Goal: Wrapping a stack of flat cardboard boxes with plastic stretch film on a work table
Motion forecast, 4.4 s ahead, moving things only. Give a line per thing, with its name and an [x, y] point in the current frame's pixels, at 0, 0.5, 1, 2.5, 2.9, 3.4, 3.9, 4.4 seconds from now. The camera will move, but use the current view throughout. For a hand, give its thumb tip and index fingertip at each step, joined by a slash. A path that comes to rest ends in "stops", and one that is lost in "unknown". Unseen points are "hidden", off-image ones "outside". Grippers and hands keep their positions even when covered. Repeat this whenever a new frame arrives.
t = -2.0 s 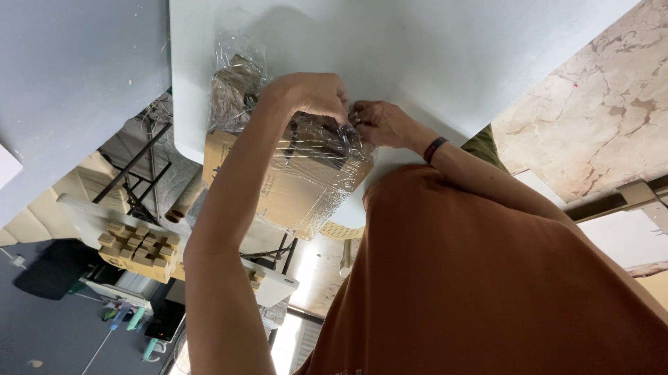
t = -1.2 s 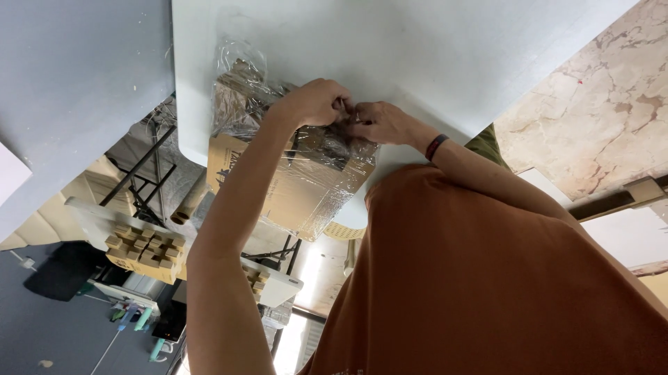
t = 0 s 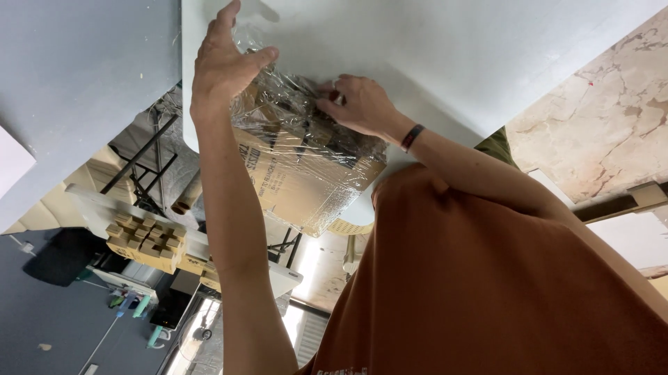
left hand: [275, 55]/[236, 5] [251, 42]/[253, 37] [279, 64]/[274, 65] [339, 126]/[332, 122] [245, 108]/[209, 79] [251, 77]/[219, 49] [333, 127]/[335, 130] [378, 146]/[358, 142]
right hand: [318, 102]/[317, 93] [294, 100]/[291, 77] [291, 105]/[304, 107] [367, 130]/[368, 135] [399, 152]/[409, 157] [392, 139]/[407, 150] [374, 121]/[382, 122] [371, 101]/[380, 105]

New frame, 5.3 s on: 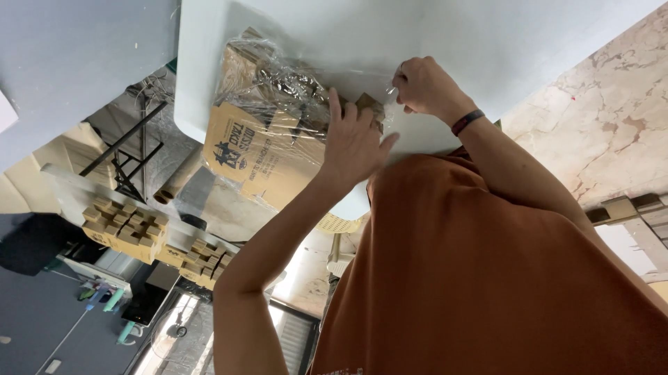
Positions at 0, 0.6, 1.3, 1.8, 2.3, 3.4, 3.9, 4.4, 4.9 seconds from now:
film-wrapped stack of flat cardboard boxes: [290, 131] [291, 132] [289, 134] [290, 135] [290, 136] [292, 132] [291, 135] [289, 141] [287, 150]
left hand: [398, 136]/[371, 128] [361, 117]/[361, 118] [324, 88]/[334, 84] [322, 85]/[327, 85] [318, 95]/[324, 95] [342, 93]/[341, 101] [332, 97]/[340, 91] [349, 131]/[339, 124] [310, 103]/[322, 89]
right hand: [401, 81]/[398, 98] [380, 115]/[380, 114] [367, 123]/[374, 129] [357, 123]/[371, 105] [344, 105]/[345, 107] [360, 87]/[356, 90] [360, 97]/[352, 99] [351, 103]/[348, 103] [350, 111]/[347, 114]

